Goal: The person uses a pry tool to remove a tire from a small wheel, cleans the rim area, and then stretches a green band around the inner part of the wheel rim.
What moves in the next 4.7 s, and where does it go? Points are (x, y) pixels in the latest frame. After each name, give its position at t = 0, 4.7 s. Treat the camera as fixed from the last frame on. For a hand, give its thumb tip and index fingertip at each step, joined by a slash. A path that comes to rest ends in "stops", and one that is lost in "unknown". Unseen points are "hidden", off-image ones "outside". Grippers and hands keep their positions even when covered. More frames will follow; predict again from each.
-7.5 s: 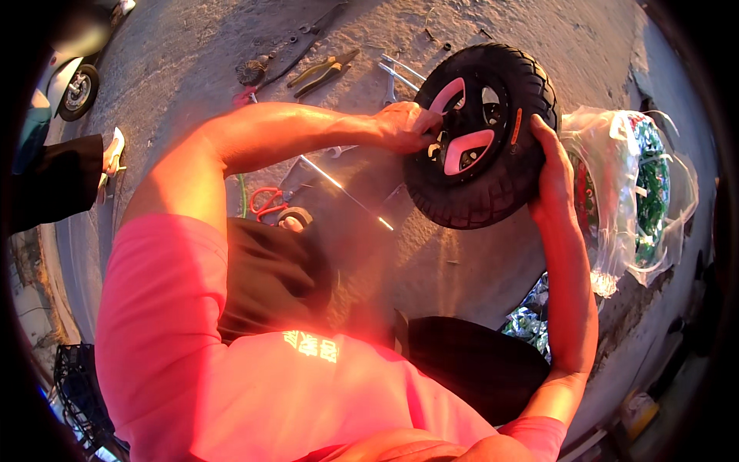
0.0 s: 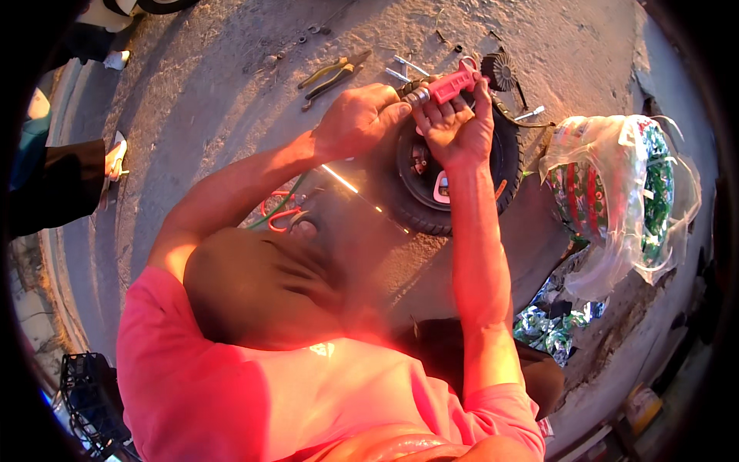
red tire inflator gun with pressure gauge: (464, 81) (506, 101)
green air hose: (286, 199) (381, 208)
left hand: (406, 111)/(398, 106) (411, 177)/(401, 185)
right hand: (482, 80)/(451, 78) (459, 115)/(455, 131)

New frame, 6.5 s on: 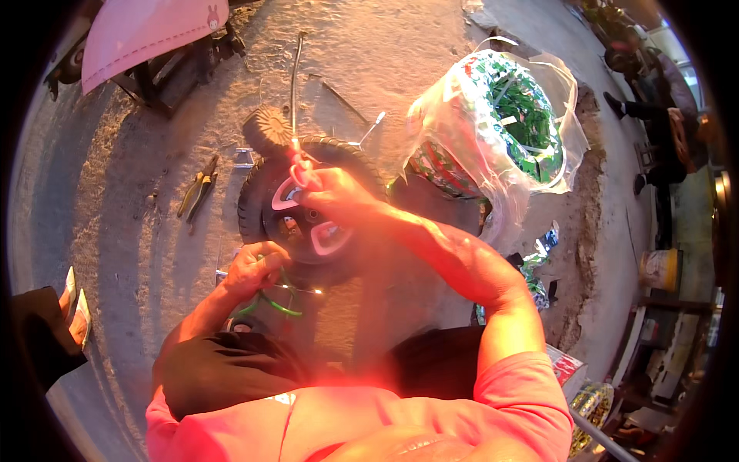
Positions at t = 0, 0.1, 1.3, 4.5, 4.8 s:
red tire inflator gun with pressure gauge: (291, 150) (318, 151) hidden (394, 212) (394, 212)
green air hose: (273, 303) (278, 303) (298, 281) (284, 268) (289, 280)
left hand: (281, 253)/(286, 263) (285, 255)/(290, 263) (272, 218)/(291, 214) (238, 217)/(245, 221) (253, 231)/(261, 233)
right hand: (296, 196)/(305, 200) (328, 195)/(335, 200) (314, 231)/(311, 250) (312, 234)/(321, 231) (308, 236)/(321, 236)

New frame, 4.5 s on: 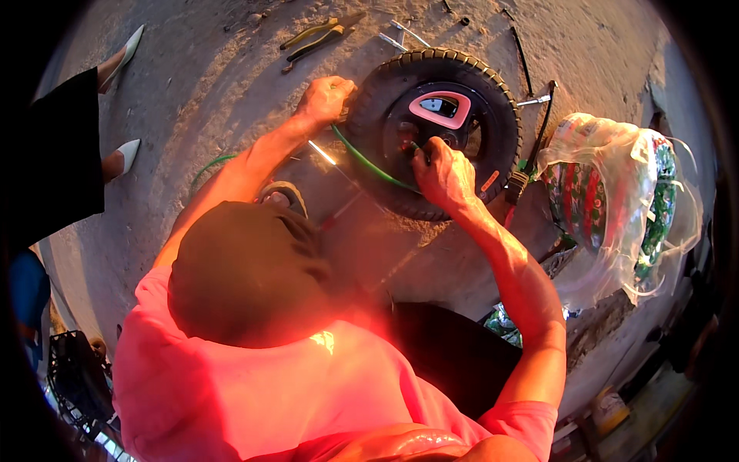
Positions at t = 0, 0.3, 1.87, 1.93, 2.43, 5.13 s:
small black tire wheel with pink-trimmed rim: (433, 133) (435, 133) (431, 107) (429, 106) (408, 89) (404, 96)
green air hose: (367, 164) (362, 178) (351, 202) (352, 201) (323, 175) (349, 189)
left hand: (352, 84)/(355, 93) (354, 106)/(361, 113) (375, 87)/(375, 102) (371, 84)/(373, 97) (330, 60)/(345, 62) (355, 71)/(370, 79)
right hand: (420, 153)/(430, 155) (416, 152)/(426, 161) (434, 142)/(419, 144) (432, 142)/(418, 143) (413, 125)/(403, 132) (423, 138)/(422, 138)

